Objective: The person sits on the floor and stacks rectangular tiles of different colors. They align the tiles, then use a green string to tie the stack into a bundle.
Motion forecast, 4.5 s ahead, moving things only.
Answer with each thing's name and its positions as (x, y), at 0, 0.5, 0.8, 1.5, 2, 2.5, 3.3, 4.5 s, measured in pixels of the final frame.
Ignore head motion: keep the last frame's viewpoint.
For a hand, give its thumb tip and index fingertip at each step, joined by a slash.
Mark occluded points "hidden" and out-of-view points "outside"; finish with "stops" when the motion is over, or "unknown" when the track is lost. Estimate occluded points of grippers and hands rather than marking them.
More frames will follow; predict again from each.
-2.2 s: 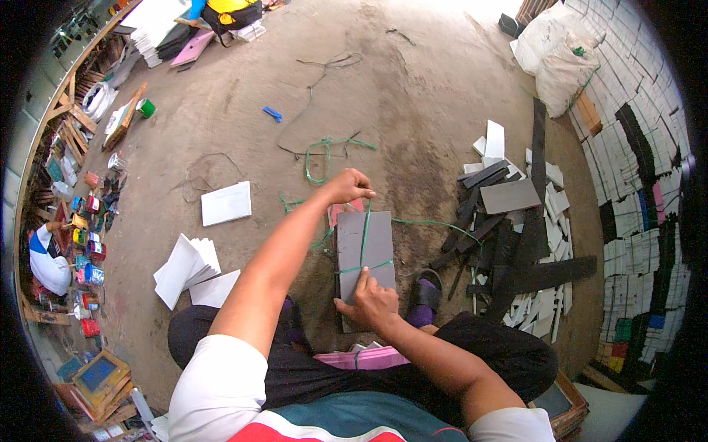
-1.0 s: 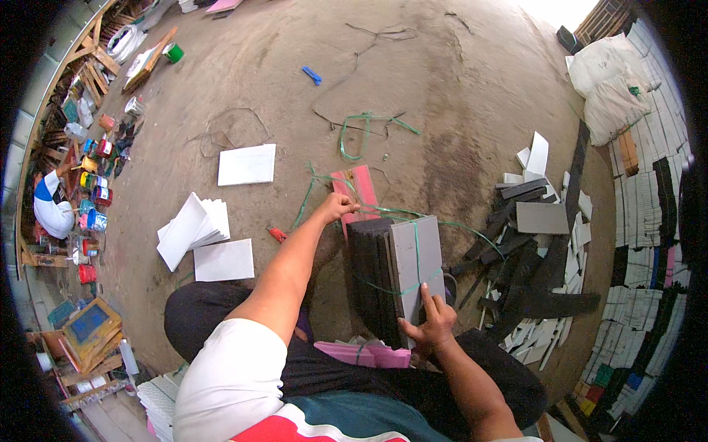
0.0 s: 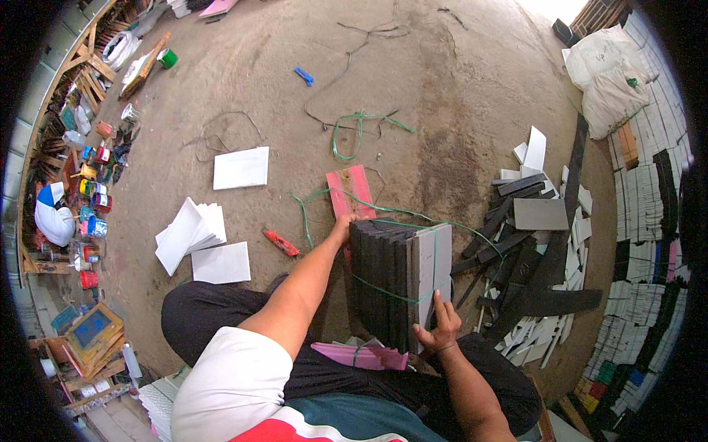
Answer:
stack of grey and black tiles: (400, 282) (403, 281) (397, 279) (399, 270) (383, 254) (367, 234) (370, 232) (376, 259)
green tying string: (387, 212) (390, 208) (388, 205) (418, 249) (393, 184) (373, 281) (387, 278) (373, 240)
left hand: (356, 209)/(363, 219) (356, 244)/(360, 243) (347, 253)/(349, 249) (365, 296)/(371, 298) (379, 281)/(383, 280) (376, 283)/(382, 291) (405, 289)/(405, 302) (380, 192)/(370, 204)
right hand: (412, 322)/(439, 289) (416, 317)/(444, 283) (411, 308)/(435, 275) (416, 285)/(439, 263) (369, 241)/(395, 227) (339, 190)/(361, 178) (336, 196)/(359, 181) (384, 259)/(381, 257)

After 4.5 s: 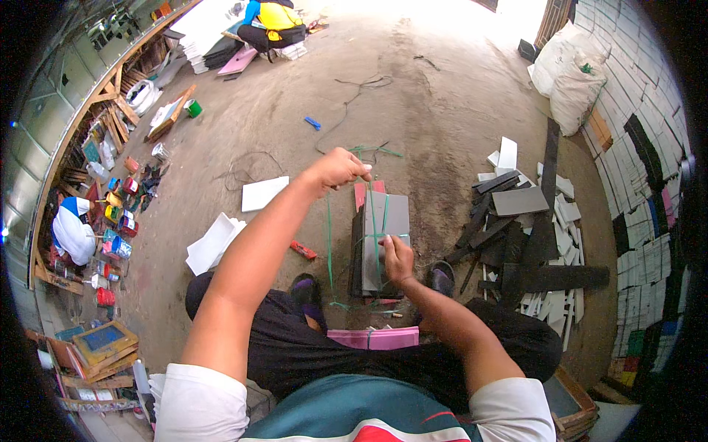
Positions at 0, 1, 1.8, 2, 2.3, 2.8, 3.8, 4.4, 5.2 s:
stack of grey and black tiles: (379, 241) (380, 210) (380, 233) stops
green tying string: (374, 215) (374, 214) (399, 215) (404, 214) (409, 209) (360, 178) (310, 167) (379, 211) (379, 211)
left hand: (372, 168)/(367, 180) (380, 210)/(386, 200) (382, 227)/(385, 224) (387, 228)/(387, 224) (389, 229)/(389, 226) (399, 225)/(398, 226) (407, 221)/(407, 215) (394, 213)/(394, 222) (393, 217)/(393, 223)
right hand: (385, 239)/(383, 242) (395, 219)/(393, 213) (425, 207)/(428, 210) (440, 202)/(444, 209) (427, 178)/(430, 187) (306, 126)/(320, 133) (299, 150)/(299, 135) (398, 216)/(402, 210) (399, 218)/(401, 214)

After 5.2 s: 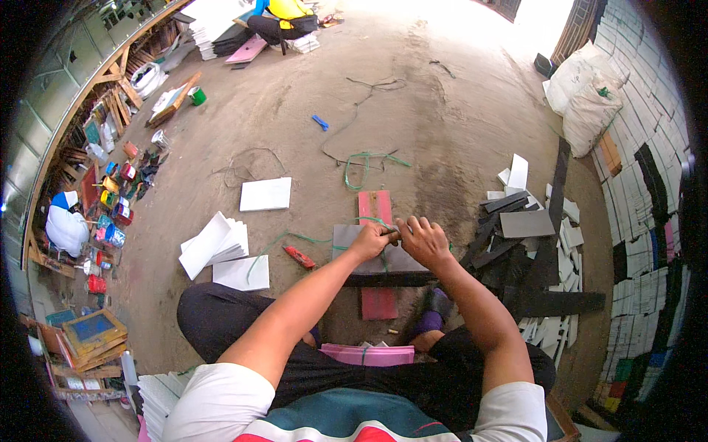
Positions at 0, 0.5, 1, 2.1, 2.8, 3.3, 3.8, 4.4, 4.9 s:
stack of grey and black tiles: (385, 256) (385, 256) (385, 256) (397, 249) (400, 238) (392, 246) (387, 248) (391, 249) (390, 254)
green tying string: (385, 227) (393, 231) (392, 241) (396, 231) (402, 223) (398, 244) stops
left hand: (398, 234)/(398, 239) (398, 234)/(398, 237) (385, 219)/(387, 232) (393, 239)/(387, 242) (401, 230)/(393, 232) (395, 244)/(386, 235) (388, 249)/(382, 234) (392, 250)/(386, 237) (392, 253)/(389, 247)
right hand: (406, 236)/(408, 232) (409, 237)/(414, 236) (433, 212)/(430, 219) (411, 190)/(410, 200) (405, 245)/(402, 256) (408, 248)/(403, 258) (407, 243)/(407, 247) (397, 256)/(403, 252) (400, 261)/(403, 251)

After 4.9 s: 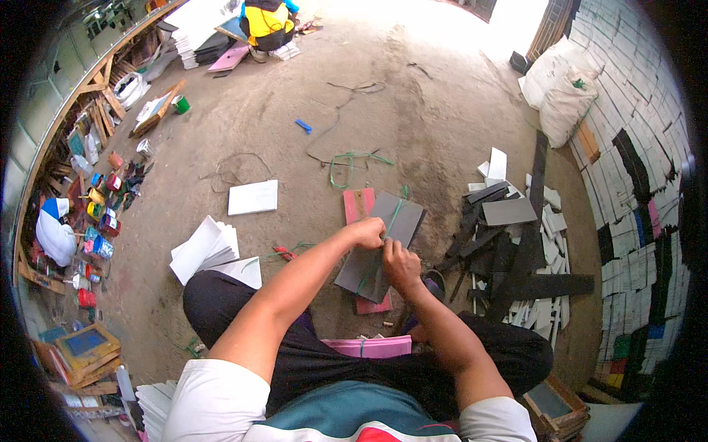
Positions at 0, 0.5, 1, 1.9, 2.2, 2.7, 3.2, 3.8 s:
green tying string: (384, 236) (375, 238) (383, 231) (386, 234) (377, 236) (366, 240) (359, 220) (369, 222)
left hand: (380, 245)/(377, 240) (370, 244)/(369, 238) (376, 238)/(377, 233) (373, 245)/(377, 243) (373, 249)/(373, 247) (360, 221)/(366, 230) (364, 222)/(365, 222) (372, 233)/(369, 224)
right hand: (389, 252)/(391, 243) (379, 250)/(383, 249) (384, 243)/(389, 241) (396, 225)/(394, 234) (396, 215)/(391, 222) (379, 216)/(381, 226) (363, 233)/(369, 230) (369, 224)/(374, 227)

